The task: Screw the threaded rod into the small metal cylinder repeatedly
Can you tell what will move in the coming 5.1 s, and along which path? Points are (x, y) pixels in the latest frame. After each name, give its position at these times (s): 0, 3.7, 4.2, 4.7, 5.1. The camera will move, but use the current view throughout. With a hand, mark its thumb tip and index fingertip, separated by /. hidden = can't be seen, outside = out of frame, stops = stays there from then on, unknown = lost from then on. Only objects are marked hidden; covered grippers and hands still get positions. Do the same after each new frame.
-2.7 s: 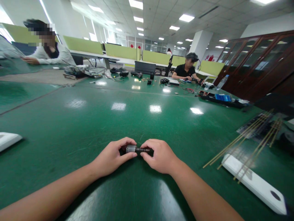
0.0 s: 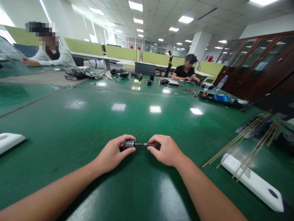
small coil spring: hidden hidden (145, 139) (147, 144) (147, 145)
right hand: (150, 148)/(150, 146) (144, 193)/(132, 171) (150, 154)/(149, 135) (149, 149)/(146, 137) (148, 150)/(144, 144)

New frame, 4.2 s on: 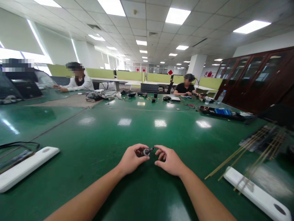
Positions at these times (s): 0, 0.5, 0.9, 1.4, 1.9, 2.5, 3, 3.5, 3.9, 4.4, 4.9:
small coil spring: (151, 150) (152, 155) (153, 155) (153, 158) (154, 159) (155, 159) (156, 159) (156, 158) (157, 159) (159, 158) (162, 158)
right hand: (156, 163)/(154, 147) (155, 159)/(152, 149) (154, 160)/(151, 154) (153, 161)/(151, 157) (153, 162)/(152, 159) (153, 162)/(153, 160) (155, 162)/(154, 160) (156, 161)/(155, 159) (157, 161)/(156, 160) (157, 161)/(157, 160) (161, 161)/(160, 160)

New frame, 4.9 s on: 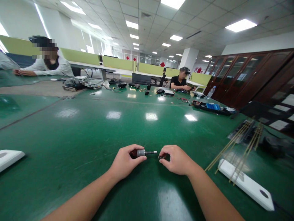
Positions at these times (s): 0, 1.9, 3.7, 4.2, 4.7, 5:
metal cylinder with shaft: hidden hidden hidden hidden (60, 180) (132, 157)
left hand: (146, 157)/(144, 150) (79, 207)/(87, 185) unknown
right hand: (161, 160)/(160, 159) (144, 180)/(141, 171) (146, 189)/(139, 178) (146, 188)/(139, 178) (141, 179)/(137, 169) (143, 165)/(142, 149)

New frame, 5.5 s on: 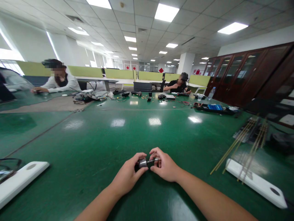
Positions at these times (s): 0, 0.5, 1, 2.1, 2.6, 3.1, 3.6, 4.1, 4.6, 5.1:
small coil spring: (152, 162) (154, 161) (154, 163) (156, 165) (156, 166) (156, 165) (156, 165) (156, 164) (157, 161) (160, 158)
left hand: (147, 168)/(148, 157) (148, 167)/(150, 160) (148, 169)/(149, 162) (148, 171)/(149, 163) (148, 172)/(149, 163) (147, 171)/(149, 162) (147, 170)/(148, 162) (147, 169)/(148, 162) (146, 167)/(147, 160) (145, 163)/(146, 157)
right hand: (153, 170)/(151, 156) (153, 168)/(150, 160) (152, 167)/(150, 164) (154, 169)/(152, 167) (155, 170)/(154, 167) (155, 169)/(155, 166) (155, 169)/(155, 166) (156, 167)/(156, 165) (156, 165)/(156, 163) (156, 159)/(157, 161)

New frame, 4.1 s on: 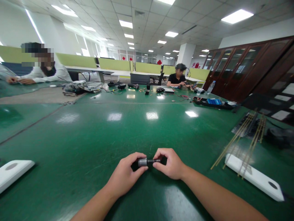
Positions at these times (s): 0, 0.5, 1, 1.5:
small coil spring: (156, 161) (157, 158) (160, 155) hidden
left hand: (145, 167)/(147, 159) (145, 165)/(145, 157) (144, 160)/(144, 154) (142, 159)/(143, 155)
right hand: (155, 165)/(155, 162) (155, 162)/(155, 160) (155, 156)/(156, 158) (161, 150)/(160, 162)

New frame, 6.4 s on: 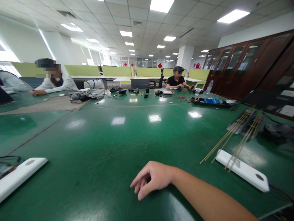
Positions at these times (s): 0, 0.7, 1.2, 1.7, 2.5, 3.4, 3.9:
small coil spring: hidden hidden (142, 151) (144, 156) stops
right hand: (141, 203)/(131, 189) (143, 207)/(131, 189) (148, 159)/(145, 146) (147, 161)/(144, 150) (143, 159)/(141, 156) stops

